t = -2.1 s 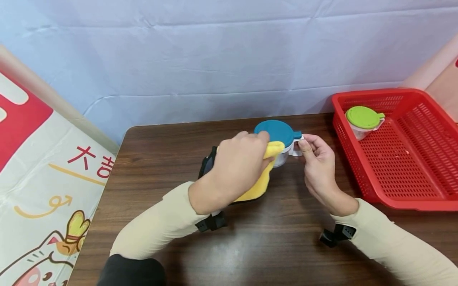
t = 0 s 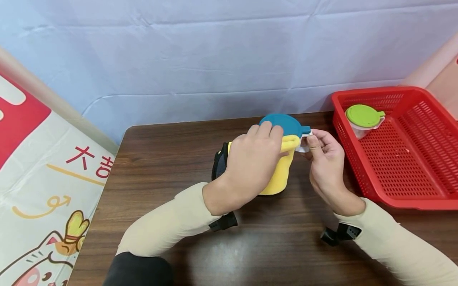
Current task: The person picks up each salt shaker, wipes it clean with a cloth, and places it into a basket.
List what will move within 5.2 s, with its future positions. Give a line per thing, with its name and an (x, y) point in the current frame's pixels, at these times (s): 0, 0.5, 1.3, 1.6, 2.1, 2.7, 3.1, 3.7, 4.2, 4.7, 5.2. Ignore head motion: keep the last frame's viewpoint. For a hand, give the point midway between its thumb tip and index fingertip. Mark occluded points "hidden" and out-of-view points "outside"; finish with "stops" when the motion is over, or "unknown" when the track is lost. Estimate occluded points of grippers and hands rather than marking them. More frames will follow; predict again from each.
salt shaker with blue lid: (282, 133) (282, 139) (281, 144) (277, 150) (277, 148) (272, 154) (265, 157) (262, 160) (263, 160) (269, 156) (277, 149)
yellow and black cloth: (272, 170) (256, 166) (243, 161) (238, 157) (237, 156) (234, 147) (248, 131) (261, 130) (247, 135) (238, 142) (234, 146)
left hand: (286, 147) (266, 142) (256, 137) (253, 134) (254, 133) (256, 122) (276, 122) (282, 132) (274, 129) (267, 130) (259, 132)
right hand: (311, 133) (313, 133) (314, 137) (309, 139) (309, 139) (302, 143) (295, 145) (292, 148) (295, 148) (300, 144) (309, 139)

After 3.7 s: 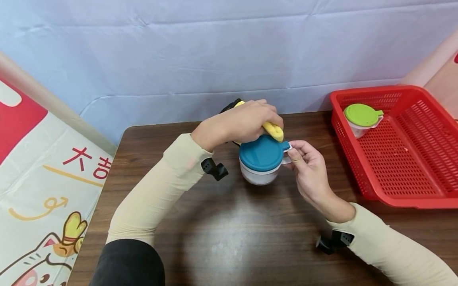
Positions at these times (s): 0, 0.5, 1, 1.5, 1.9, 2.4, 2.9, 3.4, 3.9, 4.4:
salt shaker with blue lid: (260, 160) (262, 160) (267, 156) (276, 149) (279, 147) (280, 146) (281, 145) (278, 146) (272, 154) (262, 162)
yellow and black cloth: (259, 130) (246, 135) (236, 142) (233, 146) (230, 149) (229, 155) (233, 163) (227, 155) (227, 135) (251, 132)
left hand: (280, 132) (273, 129) (265, 130) (258, 132) (255, 136) (254, 144) (258, 153) (248, 144) (252, 124) (278, 127)
right hand: (291, 147) (294, 148) (299, 144) (307, 139) (310, 137) (312, 136) (312, 136) (311, 136) (303, 142) (292, 148)

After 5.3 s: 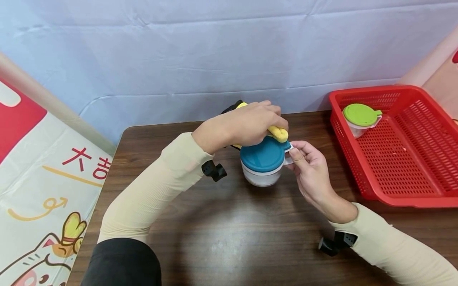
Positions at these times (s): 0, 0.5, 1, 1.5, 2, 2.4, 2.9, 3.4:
salt shaker with blue lid: (262, 161) (266, 159) (269, 157) (274, 152) (279, 148) (281, 147) (279, 148) (268, 157)
yellow and black cloth: (265, 131) (246, 136) (236, 143) (232, 145) (231, 150) (233, 163) (223, 150) (239, 133)
left hand: (283, 133) (274, 129) (266, 129) (258, 132) (255, 139) (257, 152) (245, 137) (262, 122)

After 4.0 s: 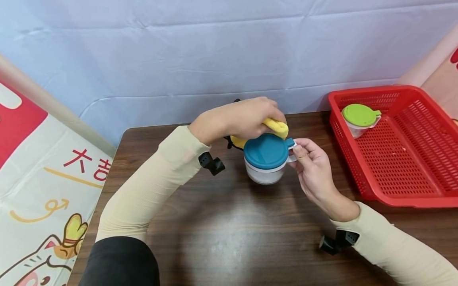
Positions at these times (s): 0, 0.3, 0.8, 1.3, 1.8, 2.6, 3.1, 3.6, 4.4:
salt shaker with blue lid: hidden (265, 159) (264, 160) (266, 160) (272, 155) (281, 151) (282, 148) (280, 148) (275, 152)
yellow and black cloth: hidden (263, 131) (256, 133) (239, 141) (233, 145) (231, 155) (233, 162) (233, 149) (235, 141)

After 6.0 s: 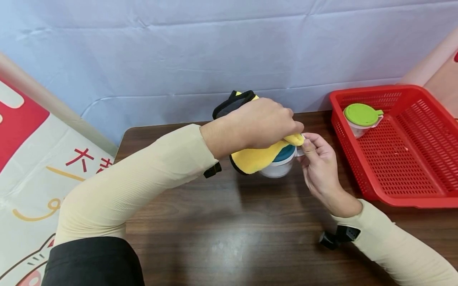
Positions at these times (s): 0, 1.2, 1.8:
yellow and black cloth: (255, 151) (250, 137) (235, 125)
left hand: (293, 137) (284, 126) (269, 116)

